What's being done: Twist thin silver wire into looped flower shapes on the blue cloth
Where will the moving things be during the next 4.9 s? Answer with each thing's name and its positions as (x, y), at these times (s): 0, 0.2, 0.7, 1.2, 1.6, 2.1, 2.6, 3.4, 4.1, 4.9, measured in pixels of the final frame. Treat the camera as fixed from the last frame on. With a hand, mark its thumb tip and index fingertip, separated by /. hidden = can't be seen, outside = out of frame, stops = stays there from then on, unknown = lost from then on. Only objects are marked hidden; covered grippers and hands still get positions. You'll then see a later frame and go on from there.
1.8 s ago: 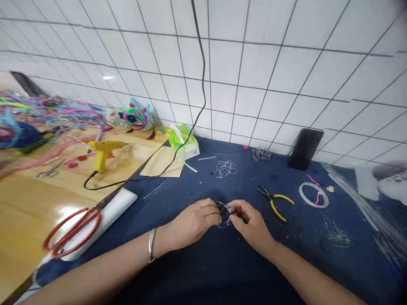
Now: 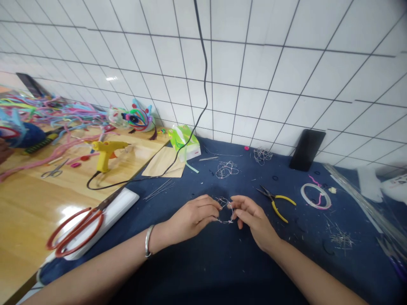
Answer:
looped silver wire shape: (225, 211) (225, 211) (226, 214) (226, 218) (227, 221) (229, 222) (229, 223) (223, 212) (236, 156) (235, 157)
left hand: (216, 217)/(219, 219) (215, 217)/(220, 221) (213, 221)/(220, 223) (216, 231)/(219, 231) (218, 235)/(221, 234) (216, 234)/(219, 233) (214, 233)/(218, 234) (215, 219)/(215, 221) (234, 151)/(232, 148) (227, 149)/(238, 151)
right hand: (238, 210)/(233, 199) (236, 214)/(232, 201) (236, 211)/(234, 210) (240, 224)/(233, 206) (233, 221)/(231, 219) (237, 212)/(235, 220) (237, 212)/(236, 212) (240, 202)/(235, 209) (243, 152)/(237, 143) (251, 153)/(249, 153)

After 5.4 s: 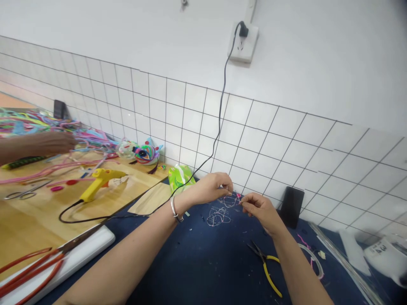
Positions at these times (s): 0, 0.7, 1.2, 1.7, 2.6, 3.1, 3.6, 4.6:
looped silver wire shape: (231, 198) (232, 203) (235, 209) (244, 201) (273, 206) (269, 205) (261, 198) (243, 193)
left hand: (229, 191)/(231, 194) (229, 193)/(229, 195) (230, 197)/(232, 197) (236, 181)/(240, 185) (264, 200)/(260, 199) (260, 194)/(259, 200) (254, 198)/(251, 190) (229, 185)/(234, 190)
right hand: (244, 203)/(242, 204) (243, 209)/(242, 202) (241, 209)/(240, 206) (254, 203)/(252, 202) (288, 207)/(282, 204) (281, 206)/(276, 203) (267, 194)/(264, 191) (261, 190)/(260, 189)

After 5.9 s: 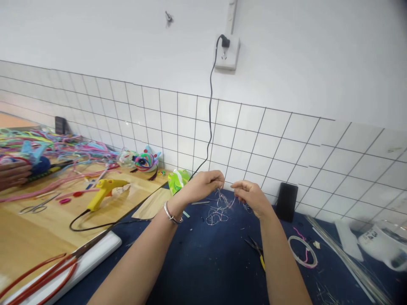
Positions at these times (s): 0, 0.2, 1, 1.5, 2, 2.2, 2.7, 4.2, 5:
looped silver wire shape: (226, 196) (224, 195) (229, 200) (230, 201) (244, 189) (251, 195) (245, 194) (243, 203) (246, 192)
left hand: (219, 183)/(222, 187) (219, 182)/(221, 184) (228, 193)/(227, 193) (231, 197)/(230, 192) (234, 186)/(233, 184) (245, 194)/(242, 192) (239, 188)/(238, 180) (241, 197)/(237, 193) (251, 200)/(243, 198)
right hand: (236, 190)/(232, 187) (237, 190)/(232, 186) (234, 196)/(228, 188) (233, 201)/(227, 203) (255, 187)/(255, 186) (257, 187)/(257, 184) (252, 188)/(251, 186) (241, 213)/(239, 205) (250, 189)/(247, 188)

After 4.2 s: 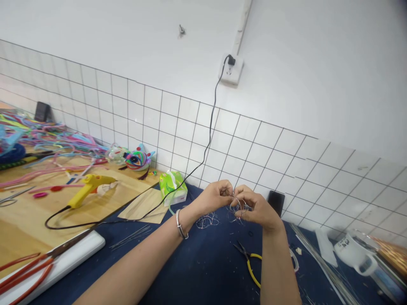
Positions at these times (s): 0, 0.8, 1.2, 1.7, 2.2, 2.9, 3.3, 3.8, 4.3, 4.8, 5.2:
looped silver wire shape: (237, 205) (240, 196) (237, 198) (235, 195) (232, 199) (232, 199) (232, 204) (231, 205) (232, 205) stops
left hand: (235, 200)/(232, 196) (245, 203)/(237, 201) (235, 192)/(230, 194) (230, 189)/(232, 185) (227, 196)/(231, 196) (226, 193)/(229, 193) (227, 195)/(229, 195) (225, 196)/(227, 197) (225, 203)/(227, 203) (223, 197)/(227, 201) (224, 200)/(227, 203)
right hand: (235, 214)/(234, 207) (243, 193)/(240, 192) (240, 195)/(239, 194) (238, 196)/(238, 198) (234, 200)/(233, 200) (242, 196)/(239, 196) (244, 196)/(241, 197) (240, 198)/(237, 197) (239, 196)/(236, 194) (241, 196)/(236, 194) (242, 195)/(238, 192)

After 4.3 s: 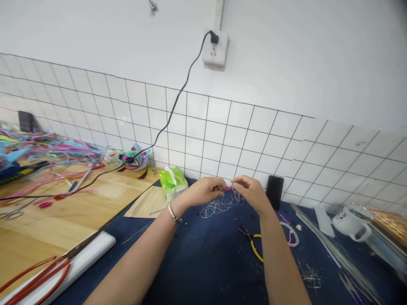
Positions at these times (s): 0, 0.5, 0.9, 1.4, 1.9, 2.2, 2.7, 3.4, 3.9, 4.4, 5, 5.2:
looped silver wire shape: (230, 194) (229, 192) (230, 191) (226, 187) (226, 188) (227, 188) (227, 189) (226, 189) (221, 183) (221, 184) (221, 195) (221, 201)
left hand: (222, 193)/(225, 193) (221, 188)/(224, 191) (222, 190)/(225, 193) (215, 181)/(220, 183) (216, 183)/(220, 185) (218, 184)/(222, 187) (218, 187)/(222, 187) (216, 188)/(225, 175) (212, 182)/(219, 169) (215, 183)/(220, 168) (221, 195)/(224, 183) (220, 200)/(223, 192)
right hand: (235, 185)/(233, 184) (238, 184)/(233, 183) (239, 183)/(234, 181) (239, 182)/(236, 189) (236, 185)/(235, 191) (236, 184)/(233, 184) (236, 185)/(231, 182) (237, 184)/(233, 180) (227, 189)/(228, 194) (230, 187)/(228, 184) (224, 201)/(222, 198) (225, 206)/(223, 209)

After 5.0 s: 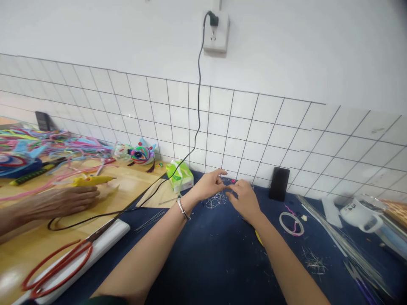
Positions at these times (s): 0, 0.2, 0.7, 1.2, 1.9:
looped silver wire shape: (225, 186) (225, 192) (224, 198) (226, 195) (228, 195)
left hand: (225, 186)/(228, 175) (225, 191)/(228, 183) (223, 190)/(226, 192) (223, 193)/(227, 189) (225, 191)/(229, 184)
right hand: (229, 192)/(227, 189) (230, 197)/(227, 200) (231, 196)/(228, 198) (233, 196)/(231, 194) (236, 194)/(233, 193)

